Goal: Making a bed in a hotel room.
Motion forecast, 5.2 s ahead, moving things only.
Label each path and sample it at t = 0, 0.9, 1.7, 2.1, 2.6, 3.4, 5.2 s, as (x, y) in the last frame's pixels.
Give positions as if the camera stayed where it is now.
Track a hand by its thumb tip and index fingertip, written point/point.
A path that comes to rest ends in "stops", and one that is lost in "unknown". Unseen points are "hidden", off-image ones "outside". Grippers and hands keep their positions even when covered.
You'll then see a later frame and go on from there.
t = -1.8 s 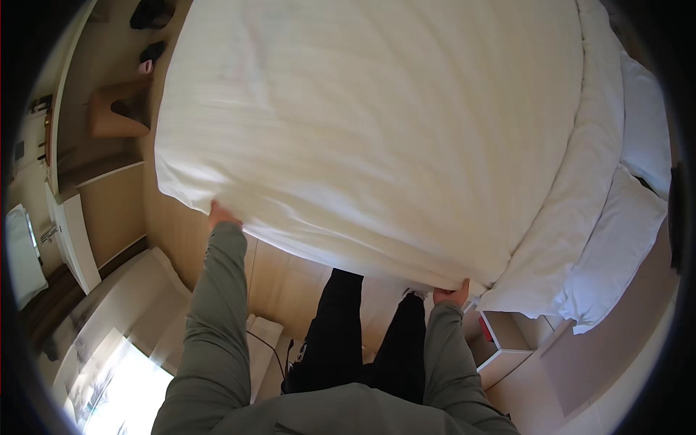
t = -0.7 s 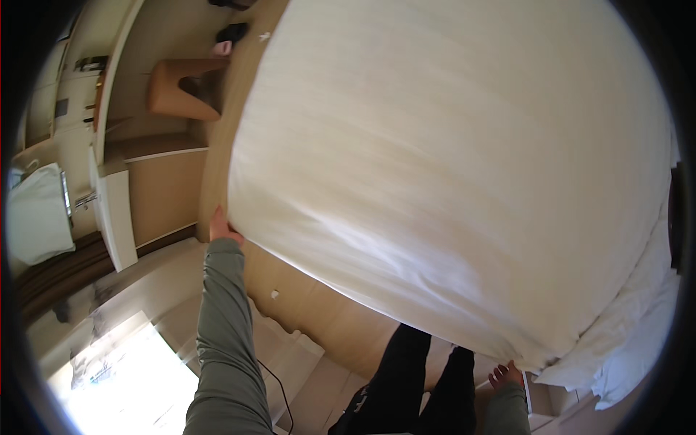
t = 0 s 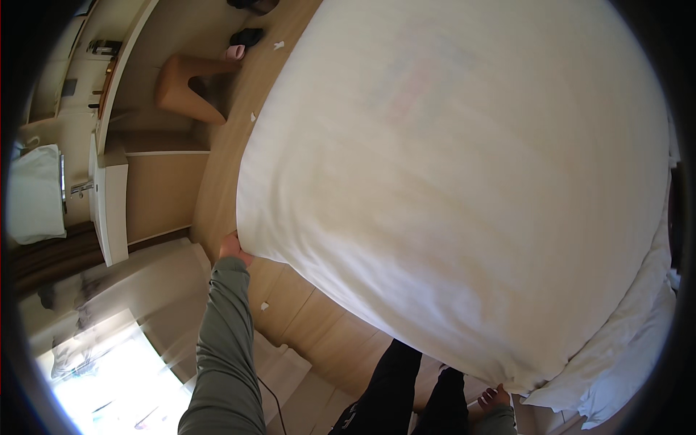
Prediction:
white duvet: (451, 190) (454, 204) (569, 149) stops
sheer white curtain with gray print: (120, 310) (120, 310) (120, 310) (120, 310) (120, 310) (104, 376) (60, 321)
left hand: (239, 226)/(249, 219) (237, 238)/(241, 236) (316, 402)/(310, 391) outside outside outside (59, 321)/(54, 319)
right hand: (504, 384)/(493, 388) (501, 391)/(491, 391) (562, 402)/(557, 397) outside outside (114, 403)/(117, 397) unknown

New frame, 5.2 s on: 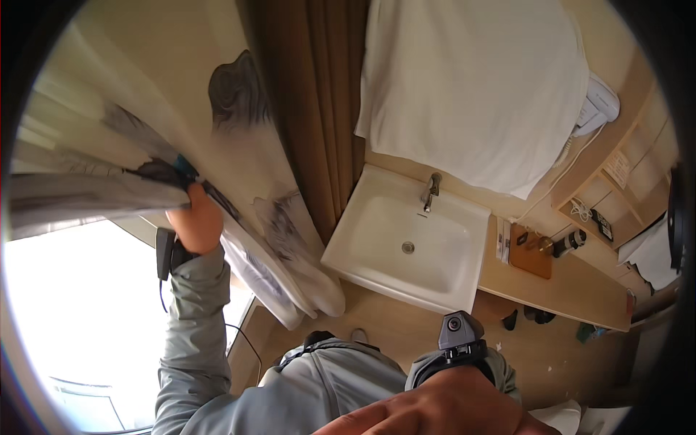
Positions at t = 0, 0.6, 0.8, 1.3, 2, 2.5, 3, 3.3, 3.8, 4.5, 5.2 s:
sheer white curtain with gray print: (185, 152) (247, 34) (168, 17) outside outside (191, 69) (191, 69) (191, 69) hidden hidden hidden
left hand: (193, 191)/(192, 167) (321, 113)/(248, 93) (212, 59)/(130, 68) outside (323, 83)/(316, 61) (253, 326)/(253, 318) (216, 412)/(215, 406) outside outside outside (550, 388)/(549, 387)
right hand: outside (459, 273)/(409, 180) (367, 242)/(344, 182) (374, 162)/(361, 130) (375, 198)/(375, 160) (241, 288)/(234, 259) (202, 370)/(199, 353) (193, 405)/(189, 395) outside outside unknown

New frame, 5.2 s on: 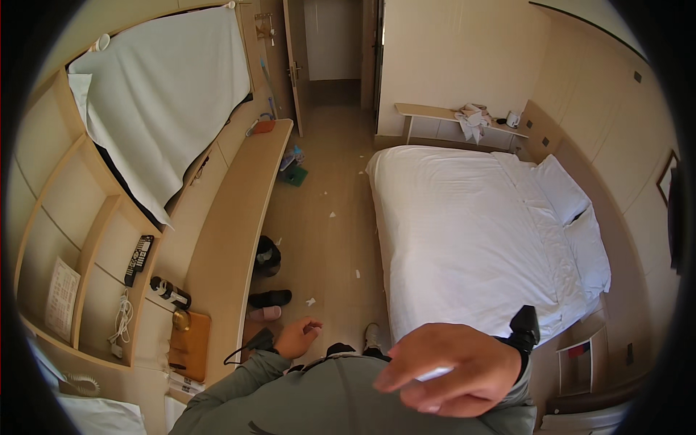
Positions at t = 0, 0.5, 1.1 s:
left hand: (319, 330)/(319, 327) (322, 256)/(320, 254) (308, 169)/(309, 170)
right hand: (430, 404)/(406, 399) (406, 136)/(405, 110) (329, 99)/(318, 90)

